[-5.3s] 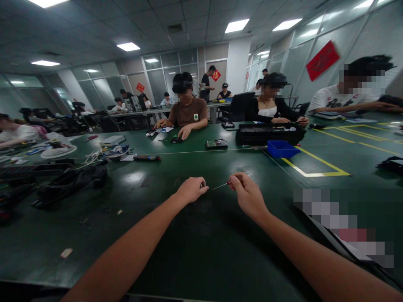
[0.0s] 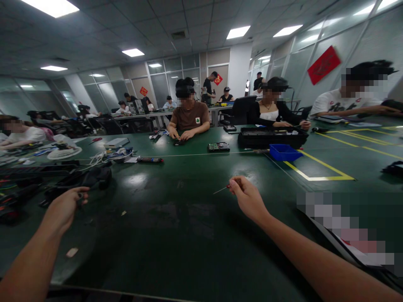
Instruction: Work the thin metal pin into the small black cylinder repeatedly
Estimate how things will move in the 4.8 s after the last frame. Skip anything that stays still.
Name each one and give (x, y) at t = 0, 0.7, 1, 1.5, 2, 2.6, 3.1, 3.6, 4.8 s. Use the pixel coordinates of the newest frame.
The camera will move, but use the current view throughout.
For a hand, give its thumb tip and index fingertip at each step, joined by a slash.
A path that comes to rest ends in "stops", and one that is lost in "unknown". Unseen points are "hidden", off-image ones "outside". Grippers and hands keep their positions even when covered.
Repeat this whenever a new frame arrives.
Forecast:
small black cylinder: (81, 200) (203, 191) (204, 193) (204, 193) (205, 194) (205, 191) (205, 193) (199, 186) hidden
small round metal insert: hidden (203, 191) (206, 192) (207, 193) (208, 193) (208, 190) (208, 193) (210, 202) hidden
left hand: (84, 198)/(89, 191) (204, 196)/(207, 187) (207, 198)/(211, 188) (208, 198)/(211, 187) (209, 198)/(211, 188) (208, 196)/(211, 186) (208, 197)/(211, 188) (205, 191)/(205, 181) (200, 183)/(203, 185)

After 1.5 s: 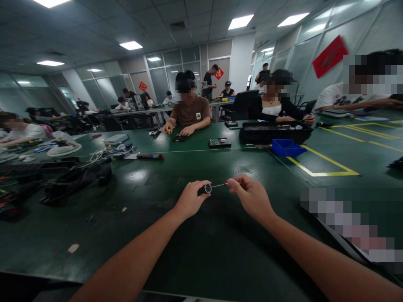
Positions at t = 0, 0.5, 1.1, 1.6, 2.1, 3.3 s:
small black cylinder: (205, 190) (206, 190) (206, 187) (206, 189) (199, 182) hidden
small round metal insert: (208, 189) (208, 189) (209, 187) (209, 189) (211, 198) hidden
left hand: (209, 194)/(212, 183) (210, 195)/(212, 184) (209, 192)/(212, 182) (209, 194)/(212, 184) (205, 187)/(205, 177) (201, 180)/(203, 181)
right hand: (230, 180)/(228, 184) (231, 181)/(227, 180) (234, 175)/(231, 179) (236, 174)/(233, 178) stops

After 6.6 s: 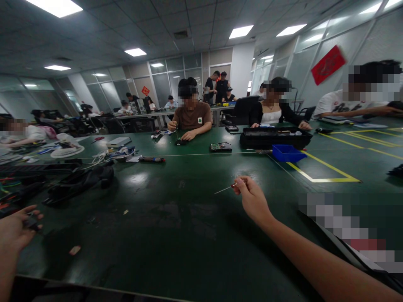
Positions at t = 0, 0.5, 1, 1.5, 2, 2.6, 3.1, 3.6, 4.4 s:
small black cylinder: hidden hidden (85, 196) (148, 193) (203, 190) (206, 192) (208, 193) (208, 194) (210, 196)
small round metal insert: hidden hidden hidden hidden (205, 189) (209, 191) (211, 193) (211, 194) hidden
right hand: (237, 179)/(234, 183) (238, 179)/(234, 184) (234, 179)/(231, 185) (234, 181)/(232, 186) (233, 183)/(229, 182) (230, 184)/(228, 187) (233, 184)/(231, 184) (238, 178)/(236, 183) (234, 182)/(232, 186)

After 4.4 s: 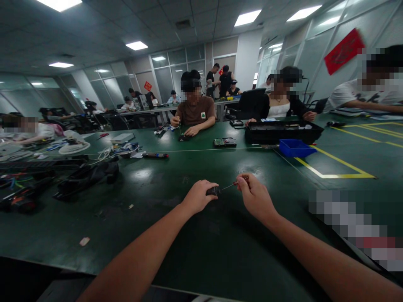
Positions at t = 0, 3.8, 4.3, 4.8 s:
small black cylinder: (213, 191) (45, 212) (48, 210) (80, 196)
left hand: (216, 198)/(219, 186) (49, 209)/(47, 201) (52, 207)/(51, 199) (85, 195)/(87, 185)

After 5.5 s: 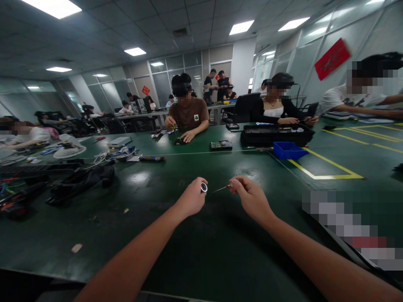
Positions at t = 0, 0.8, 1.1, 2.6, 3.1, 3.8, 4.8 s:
small round metal insert: (204, 187) (210, 191) stops
left hand: (205, 195)/(208, 184) (213, 198)/(215, 188) stops

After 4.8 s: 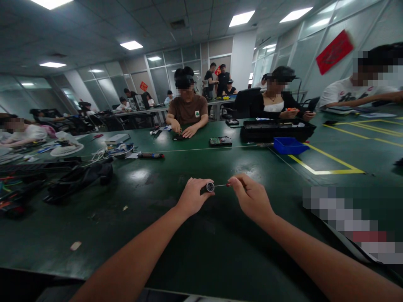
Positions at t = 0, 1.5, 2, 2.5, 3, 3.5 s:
thin metal pin with red handle: (224, 185) (224, 183) (224, 183) (223, 182) (227, 181) (230, 180)
small round metal insert: (210, 187) (209, 185) (210, 187) (208, 185) (210, 184) (220, 193)
right hand: (231, 179)/(228, 183) (229, 178)/(229, 182) (232, 179)/(228, 180) (230, 177)/(230, 177) (238, 171)/(234, 178) (241, 171)/(237, 177)

